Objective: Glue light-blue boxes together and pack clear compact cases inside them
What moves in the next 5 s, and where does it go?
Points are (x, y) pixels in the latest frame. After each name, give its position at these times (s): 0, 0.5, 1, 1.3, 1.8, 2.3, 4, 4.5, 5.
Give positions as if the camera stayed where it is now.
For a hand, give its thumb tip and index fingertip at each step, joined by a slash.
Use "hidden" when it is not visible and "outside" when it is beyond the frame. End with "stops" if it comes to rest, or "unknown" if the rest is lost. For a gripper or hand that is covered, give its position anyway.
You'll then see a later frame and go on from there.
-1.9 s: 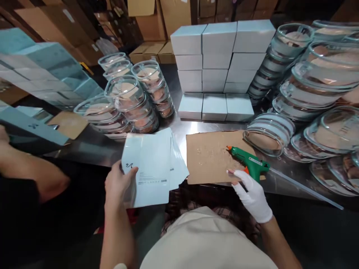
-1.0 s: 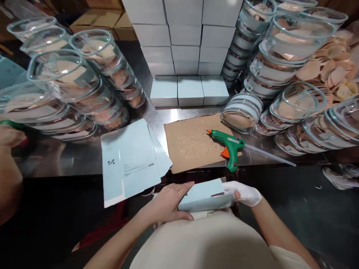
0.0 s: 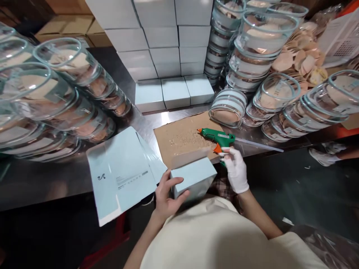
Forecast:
green hot glue gun: (219, 139) (223, 135) (210, 165) (207, 161) (219, 138) stops
light-blue cardboard box: (194, 178) (186, 176) (192, 176) (193, 175) (190, 173) (195, 179) (166, 156) (191, 156) (179, 155)
clear compact cases: (231, 101) (231, 101) (231, 101) (231, 101) (231, 101) (231, 101) (231, 100) (211, 121) (177, 158)
left hand: (187, 188)/(181, 179) (177, 172)/(172, 166) (187, 165)/(181, 160) (188, 167)/(181, 162) (179, 173)/(173, 165) (178, 175)/(164, 161) (174, 168)/(153, 163) (193, 180)/(166, 140) (166, 187)/(153, 166)
right hand: (221, 155)/(222, 148) (224, 147)/(228, 148) (205, 176)/(209, 173) (203, 171)/(209, 171) (221, 138)/(217, 148) (214, 153)/(199, 150) (222, 114)/(234, 100) unknown

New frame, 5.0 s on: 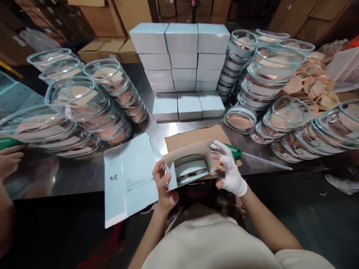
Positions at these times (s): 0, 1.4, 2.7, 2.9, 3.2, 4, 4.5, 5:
green hot glue gun: (233, 152) (219, 181) (228, 152) stops
light-blue cardboard box: (191, 166) (204, 190) (203, 191) (201, 191) (198, 185) (211, 99) stops
light-blue cardboard box: (130, 178) (130, 178) (130, 178) (130, 178) (130, 178) (130, 178) (159, 167) (191, 202)
left hand: (176, 196)/(167, 175) (198, 180)/(192, 172) (186, 179)/(171, 164) (187, 178)/(185, 173) (178, 171)/(175, 169) (117, 177)/(114, 168) (142, 175)/(130, 170) (188, 207)/(183, 180)

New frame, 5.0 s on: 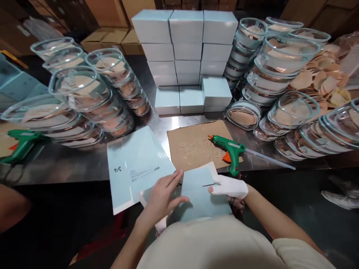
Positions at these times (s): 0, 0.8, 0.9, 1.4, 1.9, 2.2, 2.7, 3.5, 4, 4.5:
green hot glue gun: (230, 149) (230, 149) (230, 149) (229, 149) (254, 149) (220, 175) (239, 155) (230, 144) stops
light-blue cardboard box: (191, 194) (208, 180) (208, 180) (199, 181) (202, 177) (202, 184) (199, 178) (203, 186) (177, 162) (206, 164)
left hand: (187, 199)/(183, 173) (199, 199)/(194, 179) (202, 201)/(192, 179) (192, 178)/(190, 171) (195, 168)/(193, 164) (200, 170)/(196, 164) (192, 170)/(188, 165) (187, 174)/(184, 164) (141, 170)/(144, 162) (200, 176)/(186, 150)
right hand: (208, 188)/(202, 193) (230, 181)/(219, 173) (228, 173)/(227, 168) (232, 160)/(236, 161) (233, 165)/(236, 169) (212, 182)/(216, 182) (229, 162)/(228, 165) (217, 182)/(208, 166) (223, 185)/(218, 179) (248, 112)/(244, 112)

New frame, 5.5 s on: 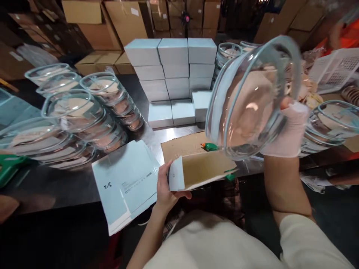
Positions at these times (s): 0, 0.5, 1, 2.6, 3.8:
green hot glue gun: (212, 147) (212, 147) (212, 147) (207, 177) (219, 151)
light-blue cardboard box: (197, 174) (197, 174) (189, 170) (193, 191) (196, 192)
clear compact cases: (220, 129) (209, 134) (191, 173) hidden hidden

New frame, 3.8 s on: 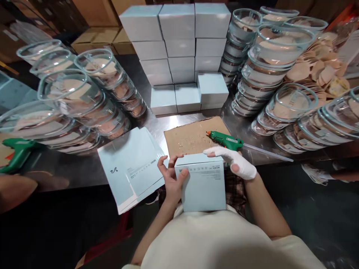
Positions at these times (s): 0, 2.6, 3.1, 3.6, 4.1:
light-blue cardboard box: (202, 182) (188, 91) stops
light-blue cardboard box: (129, 169) hidden (201, 192) (205, 178) (209, 178)
right hand: (224, 165)/(207, 154) (206, 160)/(201, 149) (210, 182)/(208, 186) (228, 187)/(232, 155) (225, 168)/(228, 160)

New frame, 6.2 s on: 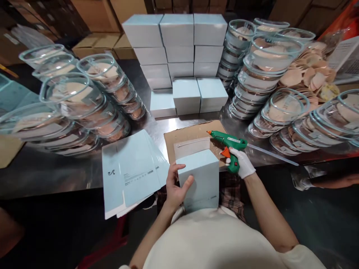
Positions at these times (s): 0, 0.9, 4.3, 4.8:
light-blue cardboard box: (199, 178) (202, 189) hidden (266, 115)
right hand: (229, 148)/(223, 154) (215, 177)/(208, 170) (266, 117)/(269, 95) unknown

